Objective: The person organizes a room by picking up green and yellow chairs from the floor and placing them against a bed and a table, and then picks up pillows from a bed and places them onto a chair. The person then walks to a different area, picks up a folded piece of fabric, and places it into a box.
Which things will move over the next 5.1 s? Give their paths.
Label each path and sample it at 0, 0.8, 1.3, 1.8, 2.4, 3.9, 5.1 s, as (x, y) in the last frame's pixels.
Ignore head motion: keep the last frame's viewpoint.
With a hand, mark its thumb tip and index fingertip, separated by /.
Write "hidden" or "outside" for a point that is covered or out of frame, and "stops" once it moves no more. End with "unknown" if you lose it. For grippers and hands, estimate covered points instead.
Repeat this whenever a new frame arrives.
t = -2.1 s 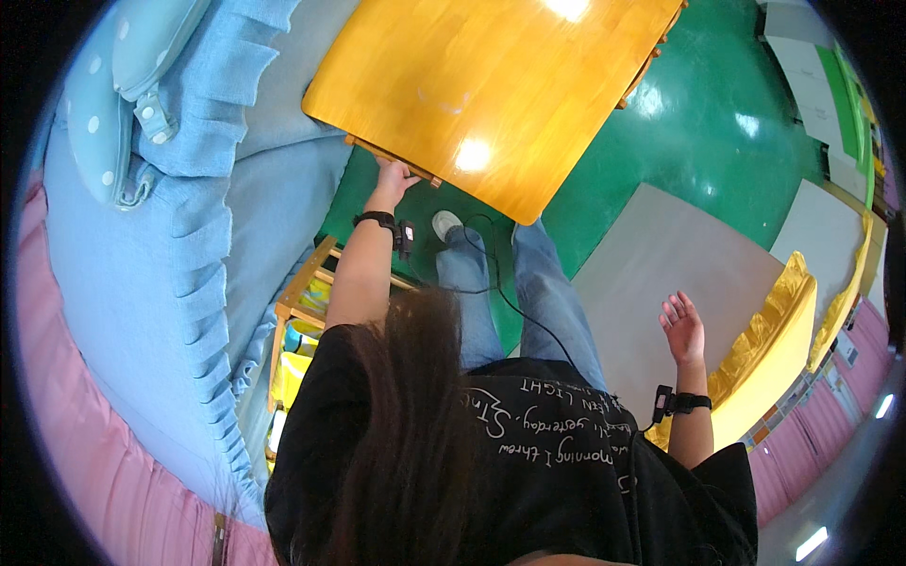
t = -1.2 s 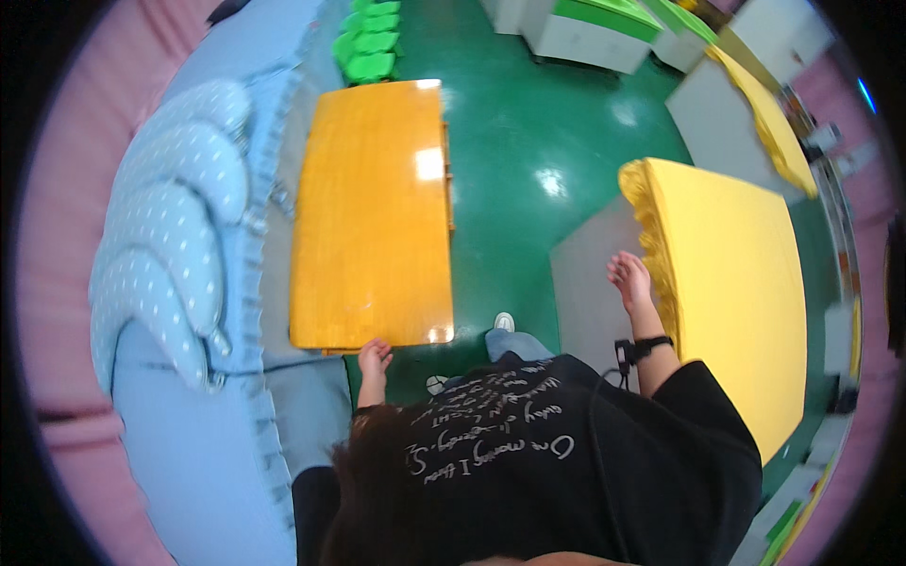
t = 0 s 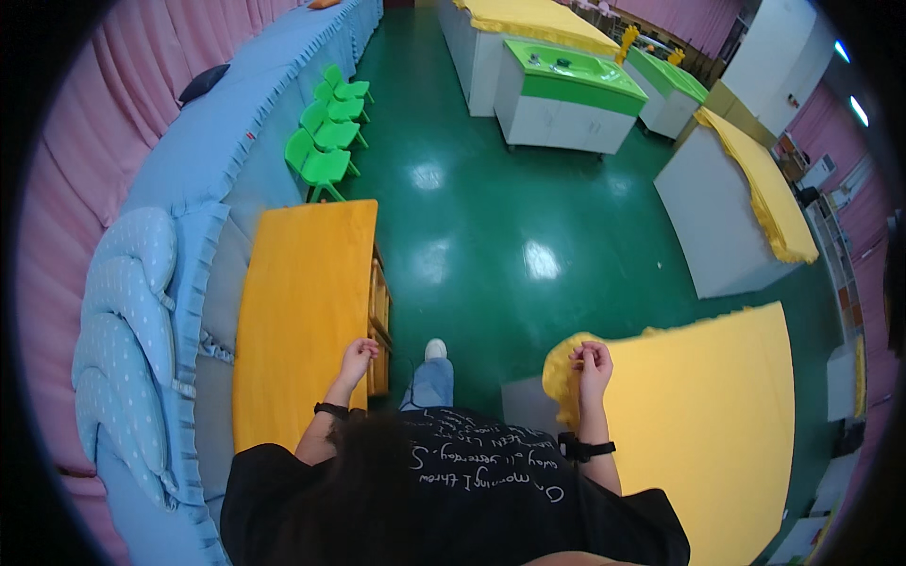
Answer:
left hand: (369, 350)/(377, 344) (431, 235)/(438, 233) (412, 179)/(417, 176) (382, 147)/(384, 146) (397, 103)/(399, 104) (360, 37)/(362, 37) (338, 10)/(336, 10)
right hand: (590, 347)/(586, 344) (607, 234)/(605, 232) (555, 147)/(552, 146) (515, 90)/(514, 90) (491, 54)/(490, 55) (420, 6)/(418, 7) outside

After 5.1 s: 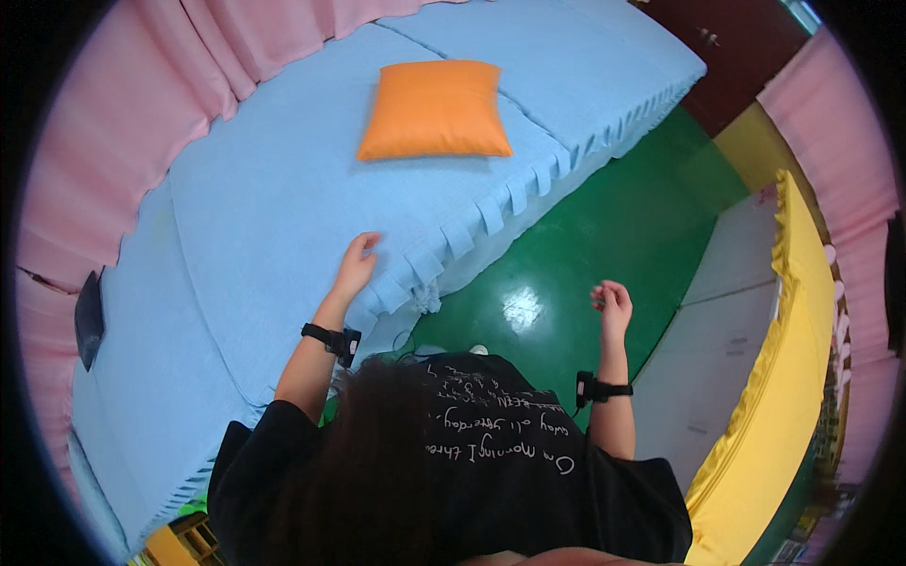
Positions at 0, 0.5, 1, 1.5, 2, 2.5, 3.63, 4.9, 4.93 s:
orange square pillow: (436, 112) (436, 112) (428, 114) (372, 216) (379, 424) (364, 522) (236, 513) (241, 497) (241, 498)
left hand: (371, 256)/(377, 238) (370, 181)/(352, 157) (384, 187)/(372, 183) (409, 309)/(391, 319) (463, 448)/(451, 452) (468, 534)/(456, 534) outside outside outside
right hand: (607, 289)/(604, 286) (511, 142)/(519, 140) (494, 133)/(492, 128) (441, 177)/(427, 169) (390, 361)/(368, 356) (344, 487)/(324, 492) (231, 498)/(219, 492) (222, 485)/(224, 483) (221, 486)/(222, 484)

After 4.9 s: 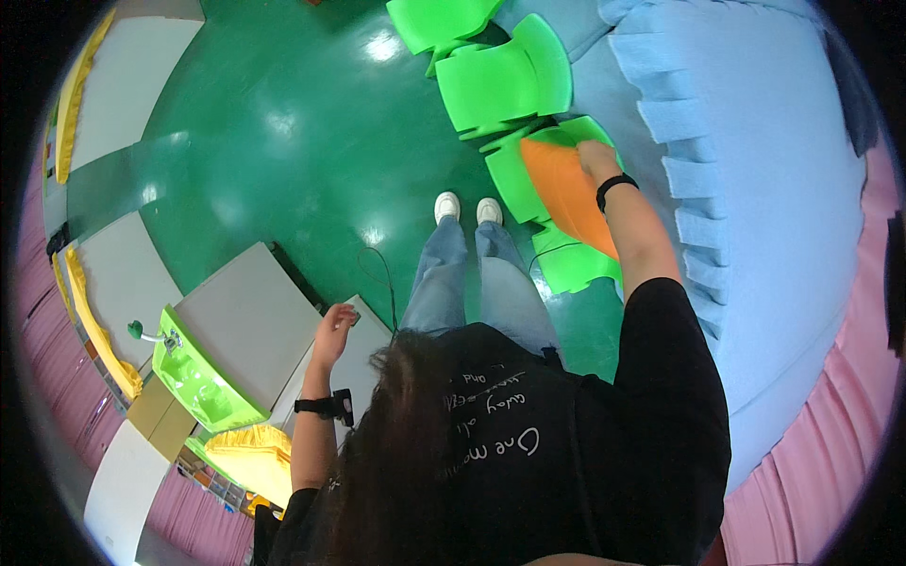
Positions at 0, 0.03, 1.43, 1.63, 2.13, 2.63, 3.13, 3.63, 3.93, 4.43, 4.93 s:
dark navy pillow: hidden hidden hidden hidden hidden hidden hidden (827, 94) (790, 129) (681, 171) (497, 148)
left hand: (348, 317)/(352, 308) (344, 324)/(348, 313) (683, 135)/(693, 137) (805, 121)/(806, 123) (831, 145)/(825, 143) (840, 131)/(833, 131) (837, 106)/(831, 105) (792, 44)/(789, 47) (700, 69)/(707, 78) (460, 232)/(485, 219) (314, 184)/(314, 168)
right hand: (591, 158)/(587, 153) (587, 151)/(582, 142) (766, 274)/(781, 279) (767, 265)/(780, 286) (741, 254)/(768, 284) (738, 256)/(770, 283) (737, 254)/(770, 280) (740, 249)/(774, 277) (749, 247)/(775, 267) (761, 207)/(743, 188) (694, 167)/(669, 159)

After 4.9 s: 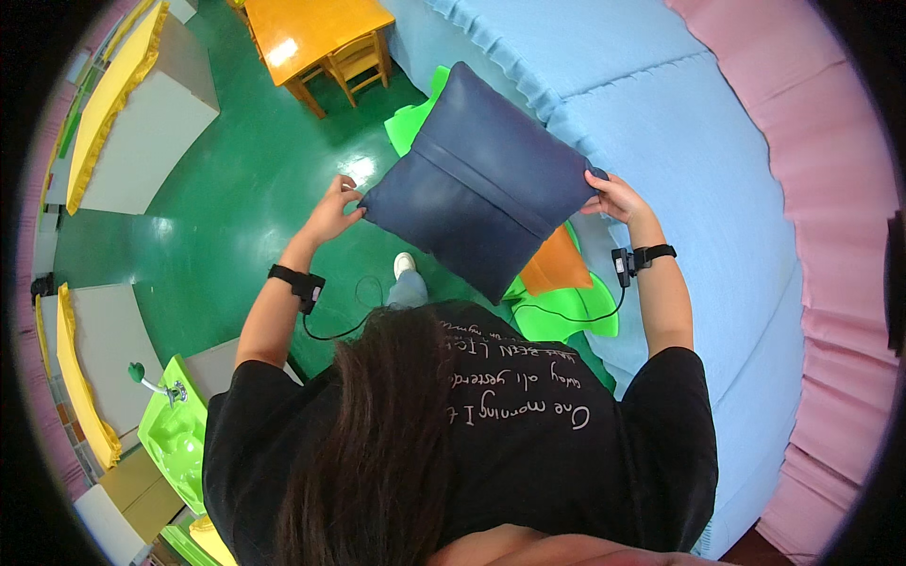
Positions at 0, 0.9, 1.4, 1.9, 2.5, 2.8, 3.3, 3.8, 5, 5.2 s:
dark navy pillow: (478, 181) (470, 145) (489, 162) (489, 163) (477, 149) hidden hidden hidden hidden hidden
left hand: (361, 212)/(363, 201) (321, 242)/(325, 238) (319, 295)/(322, 296) (326, 282)/(330, 280) (320, 339)/(323, 335) (297, 367)/(299, 361) (233, 370)/(232, 366) (210, 338)/(212, 336) (148, 321)/(153, 322) (133, 311)/(138, 312)
right hand: (589, 169)/(578, 175) (509, 151)/(508, 155) (522, 199)/(523, 197) (528, 206)/(524, 206) (459, 187)/(461, 187) (374, 172)/(376, 171) (291, 179)/(293, 180) (235, 179)/(239, 177) (144, 199)/(147, 200) (149, 190)/(151, 189)

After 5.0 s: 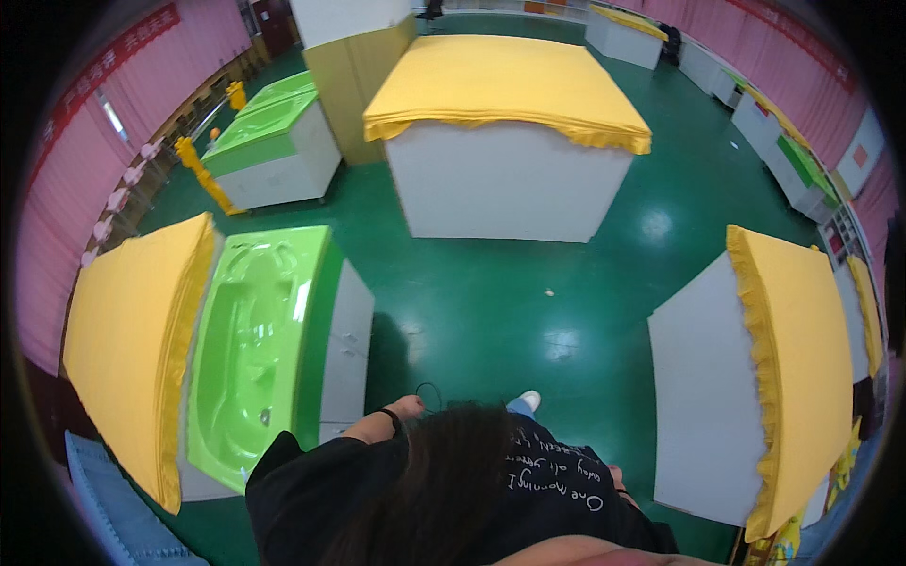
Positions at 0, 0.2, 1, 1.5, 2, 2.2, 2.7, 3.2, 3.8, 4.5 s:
left hand: (422, 413)/(421, 412) (465, 377)/(462, 377) (556, 270)/(551, 273) (624, 217)/(620, 220) (643, 192)/(642, 196) (643, 178)/(643, 182) (630, 155)/(627, 158) (629, 127)/(627, 130) (599, 115)/(600, 117) (582, 81)/(582, 83)
right hand: (600, 467)/(598, 466) (618, 456)/(618, 457) (675, 277)/(672, 278) (699, 204)/(696, 202) (697, 192)/(694, 191) (697, 182)/(694, 181) (699, 188)/(699, 192) (686, 153)/(686, 156) (653, 108)/(652, 111) (626, 89)/(626, 91)

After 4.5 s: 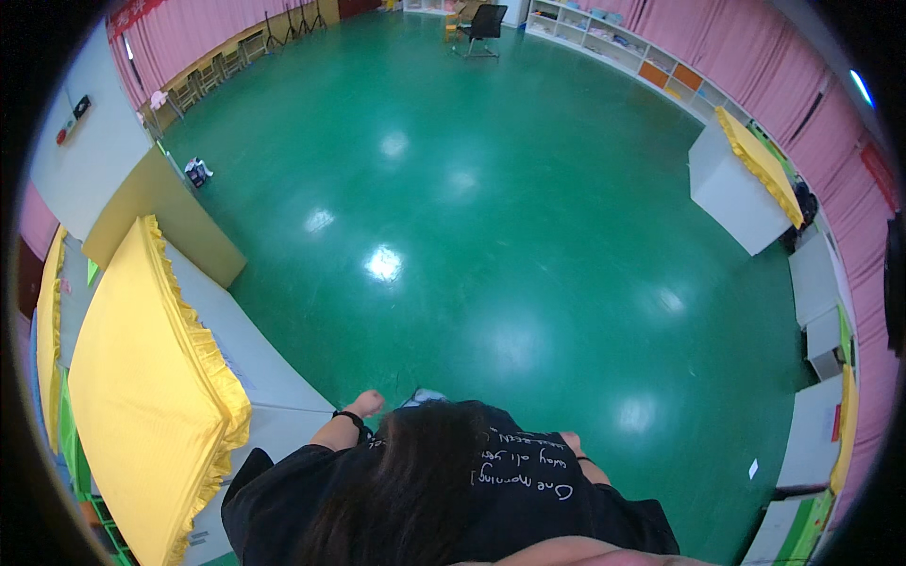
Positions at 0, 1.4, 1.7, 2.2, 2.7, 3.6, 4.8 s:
left hand: (385, 403)/(382, 408) (464, 178)/(462, 184) (459, 168)/(457, 173) (469, 118)/(467, 123) (459, 90)/(458, 94) (441, 65)/(442, 68) (429, 44)/(428, 46)
right hand: (558, 433)/(556, 432) (579, 203)/(579, 206) (554, 154)/(554, 158) (549, 127)/(549, 130) (526, 93)/(527, 96) (504, 74)/(505, 76) (473, 31)/(473, 33)

